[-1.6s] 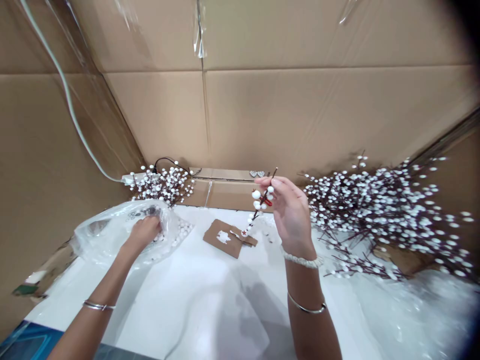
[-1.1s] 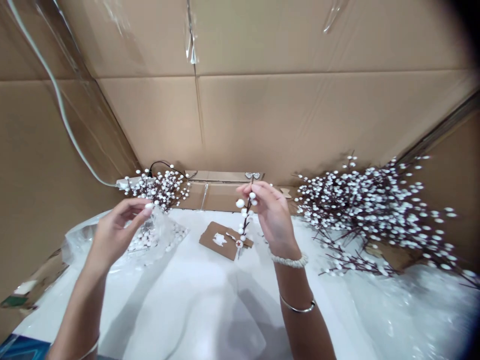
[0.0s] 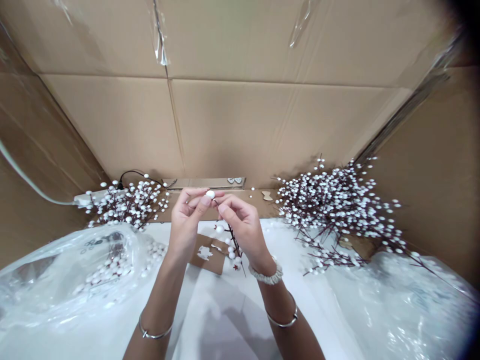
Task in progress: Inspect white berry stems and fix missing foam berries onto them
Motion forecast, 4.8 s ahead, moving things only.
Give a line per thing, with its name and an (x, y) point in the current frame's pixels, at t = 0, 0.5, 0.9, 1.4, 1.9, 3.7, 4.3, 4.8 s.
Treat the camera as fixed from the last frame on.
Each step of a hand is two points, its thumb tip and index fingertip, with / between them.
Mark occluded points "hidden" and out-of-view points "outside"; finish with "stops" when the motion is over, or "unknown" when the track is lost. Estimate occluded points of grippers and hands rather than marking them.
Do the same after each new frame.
white berry stem: (232, 238) (235, 243) (236, 243) (233, 234) (245, 206) hidden hidden hidden
white foam berry: (210, 195) (214, 197) (215, 198) (216, 196) (271, 173) hidden hidden hidden
left hand: (211, 196)/(206, 195) (214, 199)/(209, 197) (217, 200)/(211, 199) (214, 201)/(210, 189) (233, 233)/(235, 242) unknown
right hand: (221, 205)/(223, 220) (221, 205)/(222, 218) (220, 206)/(220, 216) (223, 202)/(222, 214) (271, 179)/(261, 184) (259, 225)/(257, 226) (303, 224)/(296, 222) (294, 220)/(293, 222)

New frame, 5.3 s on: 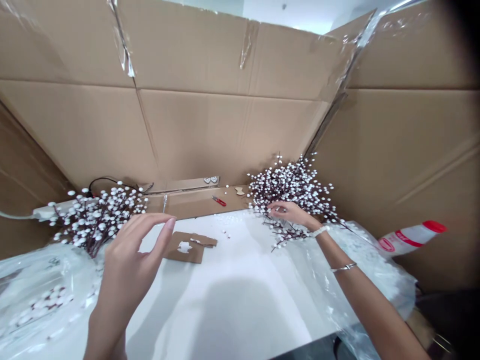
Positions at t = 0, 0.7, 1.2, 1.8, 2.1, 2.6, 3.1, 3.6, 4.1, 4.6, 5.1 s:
white berry stem: hidden hidden hidden (300, 171) (218, 161) (132, 153) (118, 145) (124, 145) (119, 143) (121, 143) (124, 143)
left hand: (172, 226)/(172, 223) (156, 214)/(156, 215) (172, 212)/(173, 213) (173, 214)/(173, 213) (191, 208)/(195, 208) (156, 196)/(160, 199) (137, 194)/(145, 196) stops
right hand: (271, 210)/(270, 208) (279, 187)/(282, 189) (272, 169)/(269, 176) (291, 178)/(293, 185) (221, 188)/(217, 196) (181, 210)/(179, 211) (211, 247)/(214, 243) (210, 244)/(214, 243) (204, 236)/(207, 236) stops

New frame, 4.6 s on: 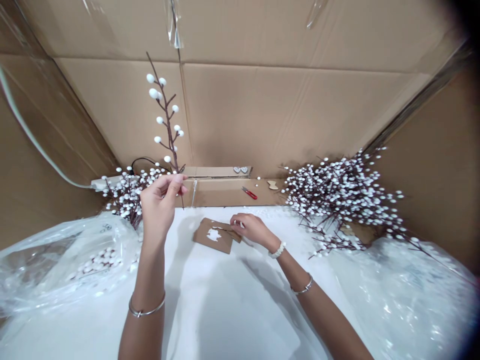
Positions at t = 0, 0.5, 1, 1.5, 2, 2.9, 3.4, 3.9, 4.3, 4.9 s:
white berry stem: (168, 119) (171, 120) (172, 120) (173, 121) (173, 121) (173, 122) (172, 121) (170, 122) (178, 136) (197, 136)
cardboard glue applicator strip: (227, 228) (228, 228) (228, 227) (228, 228) (228, 228) (228, 228) (228, 227) (231, 222) (233, 186) (223, 174)
left hand: (181, 176)/(186, 179) (183, 176)/(187, 179) (183, 177)/(187, 179) (183, 177)/(188, 180) (183, 177)/(188, 179) (183, 177)/(187, 179) (183, 177)/(187, 179) (182, 176)/(187, 178) (186, 177)/(190, 181) (198, 181)/(202, 187)
right hand: (234, 226)/(233, 229) (238, 225)/(235, 229) (238, 226)/(235, 229) (238, 227)/(236, 230) (237, 227)/(235, 229) (238, 227)/(235, 230) (238, 227)/(237, 230) (239, 221)/(240, 223) (244, 193)/(244, 193) (238, 185)/(235, 184)

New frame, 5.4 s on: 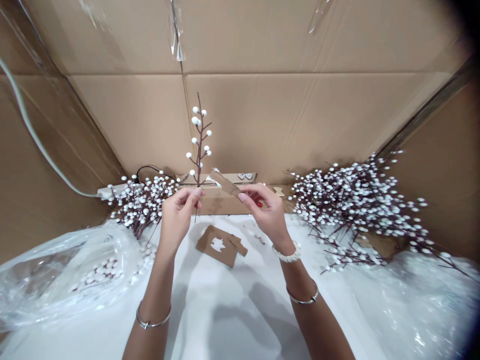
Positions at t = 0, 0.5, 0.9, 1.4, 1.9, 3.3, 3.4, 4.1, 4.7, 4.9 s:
white berry stem: (200, 146) (197, 146) (216, 154) (225, 156) (226, 158) (225, 159) (225, 159) (234, 162) stops
cardboard glue applicator strip: (226, 184) (231, 180) (247, 166) (246, 167) (248, 167) (245, 171) (244, 171) (265, 163) stops
left hand: (200, 191)/(202, 202) (198, 190)/(202, 196) (208, 195)/(207, 205) (210, 198)/(210, 206) (210, 198)/(210, 208) (210, 198)/(210, 207) (209, 197)/(209, 207) (214, 199)/(213, 211) (216, 200)/(212, 215) (215, 201)/(211, 216)
right hand: (242, 195)/(239, 193) (247, 192)/(244, 191) (261, 185)/(259, 183) (260, 186)/(257, 184) (262, 186)/(261, 183) (260, 188)/(256, 185) (260, 188)/(257, 185) (276, 179)/(274, 177) stops

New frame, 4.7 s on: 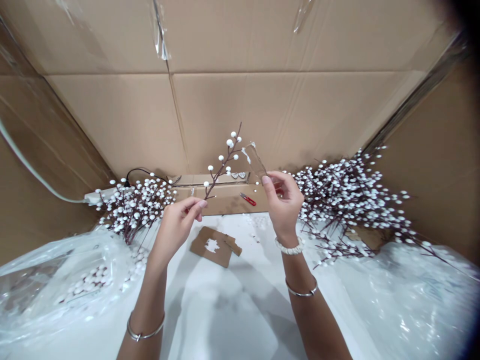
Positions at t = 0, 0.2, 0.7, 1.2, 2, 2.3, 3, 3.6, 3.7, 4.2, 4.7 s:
white berry stem: (224, 163) (225, 163) (225, 164) (236, 178) (235, 177) (233, 175) (230, 173) (205, 160) (198, 158) (192, 178) (189, 188)
cardboard glue applicator strip: (255, 162) (255, 162) (269, 156) (277, 155) (273, 155) (273, 156) (274, 156) (240, 212) (240, 231) (231, 244) (231, 244)
left hand: (206, 202)/(203, 216) (205, 202)/(202, 218) (203, 203)/(199, 220) (208, 210)/(205, 225) (206, 209)/(202, 225) (204, 208)/(198, 225) (203, 207)/(197, 224) (186, 201)/(190, 210) (183, 203)/(190, 211) (180, 218)/(186, 225) (180, 228)/(188, 236)
right hand: (266, 179)/(265, 176) (266, 179)/(264, 177) (277, 175)/(276, 174) (282, 173)/(283, 173) (280, 173)/(280, 173) (280, 173)/(280, 173) (281, 174)/(281, 173) (249, 218)/(251, 220) (247, 232)/(249, 234) (238, 244)/(239, 246) (239, 233)/(238, 235)

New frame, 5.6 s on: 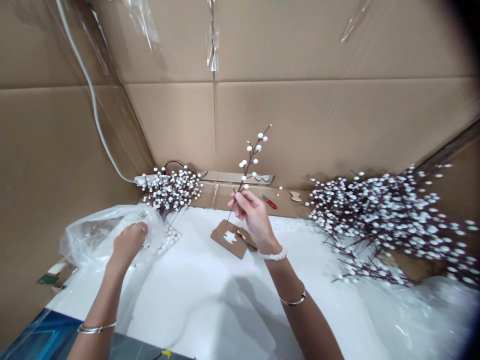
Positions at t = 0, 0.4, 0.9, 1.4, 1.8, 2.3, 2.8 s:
white berry stem: (249, 163) (255, 162) (254, 160) (266, 148) (258, 147) (259, 149) (256, 153)
white foam berry: hidden hidden (139, 210) (219, 176) (238, 179) (241, 180) (244, 184)
left hand: (142, 232)/(146, 234) (145, 235)/(147, 238) (141, 212)/(135, 207) (222, 179)/(219, 169) (238, 181)/(235, 177) (242, 183)/(237, 180) (244, 186)/(240, 183)
right hand: (237, 193)/(232, 196) (243, 190)/(238, 192) (242, 190)/(236, 193) (249, 187)/(243, 192) (247, 188)/(241, 188) (248, 188)/(246, 192) (251, 188)/(251, 195)

